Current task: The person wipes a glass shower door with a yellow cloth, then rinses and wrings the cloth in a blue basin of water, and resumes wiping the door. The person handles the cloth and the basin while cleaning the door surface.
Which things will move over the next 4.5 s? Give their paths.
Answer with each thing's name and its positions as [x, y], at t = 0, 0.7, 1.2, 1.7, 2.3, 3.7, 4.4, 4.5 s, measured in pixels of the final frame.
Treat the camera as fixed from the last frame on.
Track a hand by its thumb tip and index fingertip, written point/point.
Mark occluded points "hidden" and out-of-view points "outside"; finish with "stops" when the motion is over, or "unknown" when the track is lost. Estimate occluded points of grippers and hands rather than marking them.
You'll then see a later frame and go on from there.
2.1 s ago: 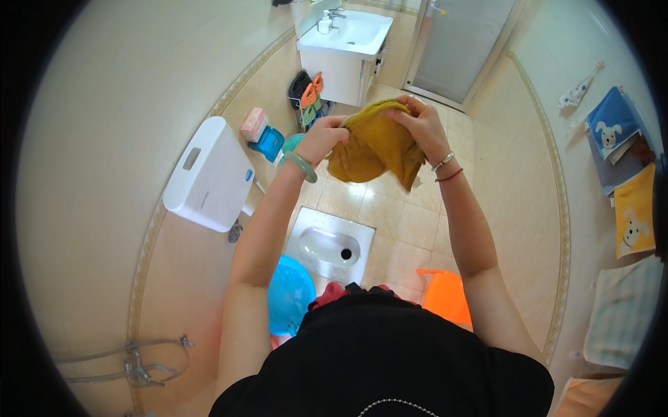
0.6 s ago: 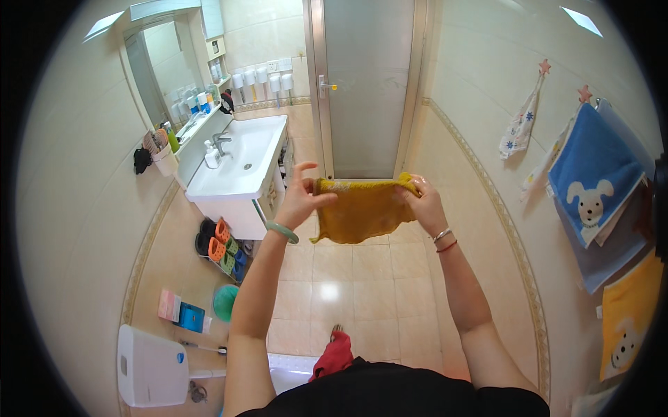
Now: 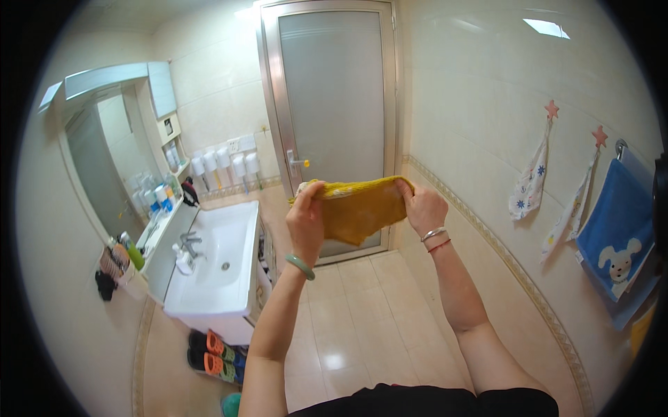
yellow cloth: [360, 207] [345, 124] [314, 108] [298, 99] [288, 90] [291, 120] [287, 94] [284, 83]
left hand: [316, 197]/[319, 183] [342, 143]/[344, 132] [316, 114]/[312, 109] [297, 105]/[294, 98] [288, 94]/[285, 90] [292, 126]/[288, 120] [286, 100]/[283, 95] [285, 87]/[281, 82]
right hand: [396, 185]/[407, 193] [376, 113]/[384, 110] [325, 106]/[328, 99] [305, 98]/[305, 93] [292, 94]/[292, 89] [296, 125]/[296, 120] [290, 98]/[290, 92] [288, 86]/[288, 80]

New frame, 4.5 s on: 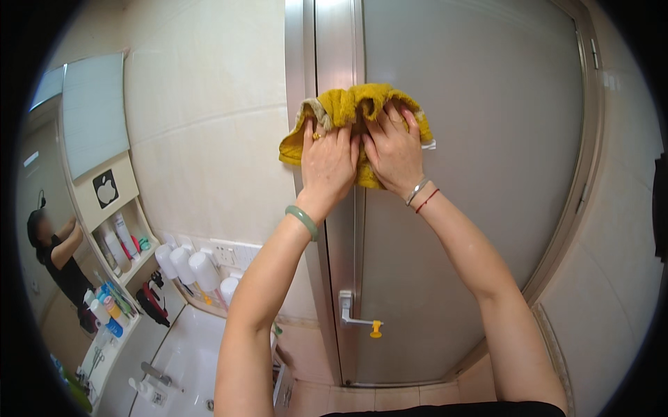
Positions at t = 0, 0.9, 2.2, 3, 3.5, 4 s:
yellow cloth: [357, 125] outside [545, 111] [480, 198] [445, 86] hidden
left hand: [356, 138]/[349, 121] outside [553, 119]/[551, 105] [478, 210]/[463, 202] [454, 57]/[430, 29] [447, 54]/[430, 22]
right hand: [365, 138]/[368, 119] outside [551, 123]/[559, 109] [481, 209]/[487, 192] [470, 54]/[474, 30] [459, 54]/[461, 30]

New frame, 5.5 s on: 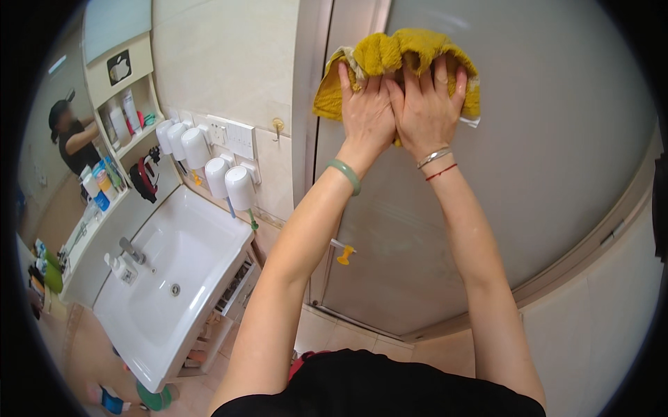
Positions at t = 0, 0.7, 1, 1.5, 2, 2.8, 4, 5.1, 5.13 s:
yellow cloth: [397, 78] [348, 124] [345, 160] [331, 82] [346, 172] [366, 141] [339, 186] [415, 233] [410, 230]
left hand: [400, 88]/[390, 62] [366, 150]/[330, 128] [366, 176]/[335, 155] [342, 98]/[315, 73] [370, 190]/[338, 169] [377, 162]/[354, 139] [369, 199]/[333, 186] [437, 240]/[407, 232] [434, 235]/[402, 228]
right hand: [394, 85]/[402, 60] [338, 147]/[333, 128] [341, 174]/[337, 156] [321, 92]/[314, 68] [346, 183]/[338, 168] [366, 152]/[357, 136] [334, 204]/[323, 189] [419, 244]/[409, 230] [414, 239]/[404, 225]

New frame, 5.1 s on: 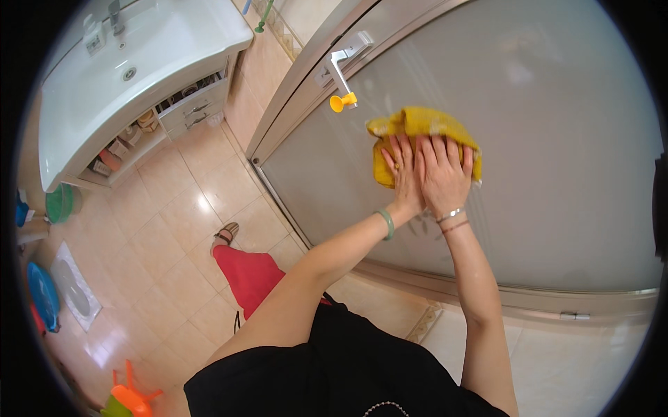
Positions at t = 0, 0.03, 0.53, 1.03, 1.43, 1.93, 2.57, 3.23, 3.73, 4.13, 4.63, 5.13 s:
yellow cloth: [424, 144] [422, 136] [375, 105] [350, 108] [326, 119] [378, 98] [337, 126] [470, 185] [497, 172] [408, 225] [569, 252] [523, 267]
left hand: [434, 171]/[414, 138] [436, 163]/[414, 130] [397, 129]/[369, 103] [377, 124]/[349, 103] [359, 127]/[332, 109] [406, 121]/[378, 94] [366, 138]/[344, 118] [472, 207]/[475, 183] [489, 197]/[505, 177] [391, 242]/[404, 230] [552, 260]/[573, 259] [503, 276]/[519, 277]
right hand: [422, 157]/[424, 135] [422, 147]/[423, 125] [363, 118]/[365, 92] [345, 127]/[340, 106] [326, 136]/[319, 117] [371, 109]/[373, 83] [332, 136]/[328, 117] [475, 199]/[483, 184] [486, 181]/[511, 168] [400, 245]/[413, 237] [569, 259]/[584, 264] [512, 273]/[529, 280]

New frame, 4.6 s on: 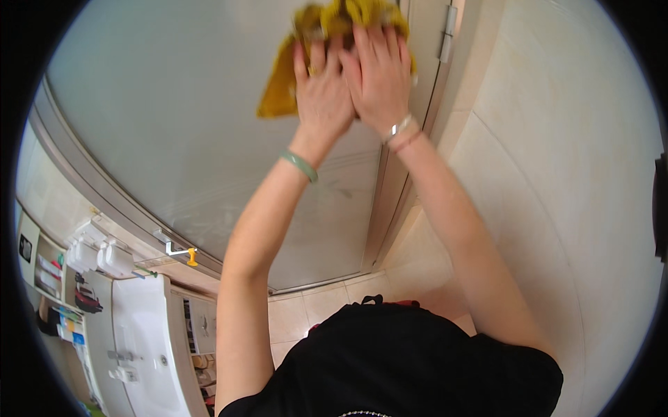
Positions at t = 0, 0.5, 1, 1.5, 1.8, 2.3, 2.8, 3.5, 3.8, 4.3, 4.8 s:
yellow cloth: [339, 52] [374, 108] [369, 195] [367, 184] [386, 87] [393, 172] [341, 172] [277, 199] [287, 209] [287, 225] [299, 246]
left hand: [358, 73]/[358, 39] [381, 135]/[389, 113] [368, 210]/[381, 195] [360, 204]/[377, 183] [395, 108]/[402, 80] [389, 191]/[401, 174] [349, 195]/[350, 176] [316, 186]/[273, 206] [325, 186]/[288, 213] [326, 195]/[301, 218] [317, 222]/[312, 238]
right hand: [340, 57]/[355, 26] [375, 126]/[395, 100] [364, 206]/[382, 194] [362, 200]/[380, 184] [388, 97]/[399, 70] [392, 185]/[406, 170] [344, 182]/[346, 163] [275, 214]/[257, 203] [289, 223]/[267, 216] [290, 244]/[268, 238] [303, 262]/[286, 260]

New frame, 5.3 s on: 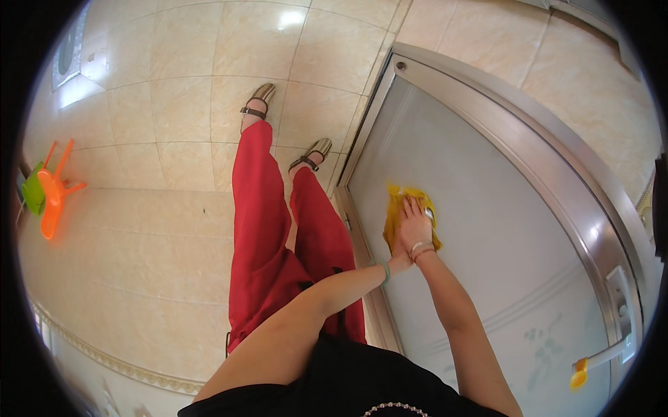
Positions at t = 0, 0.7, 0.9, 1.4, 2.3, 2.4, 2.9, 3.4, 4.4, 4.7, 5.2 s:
yellow cloth: [411, 217] [465, 190] [444, 151] [405, 110] [360, 183] [361, 191] [412, 161] [482, 203] [449, 118] [415, 104] [383, 123]
left hand: [425, 240]/[415, 221] [478, 233]/[459, 191] [458, 191]/[443, 156] [417, 134]/[407, 120] [377, 193]/[374, 193] [381, 201]/[377, 203] [433, 183]/[414, 173] [490, 245]/[485, 210] unknown
right hand: [404, 221]/[404, 205] [459, 188]/[473, 163] [437, 149]/[446, 126] [398, 108]/[402, 89] [357, 179]/[355, 171] [359, 188]/[357, 182] [406, 161]/[403, 147] [480, 203]/[480, 188] [444, 118]/[446, 96] [411, 101]/[410, 84] [378, 122]/[377, 107]

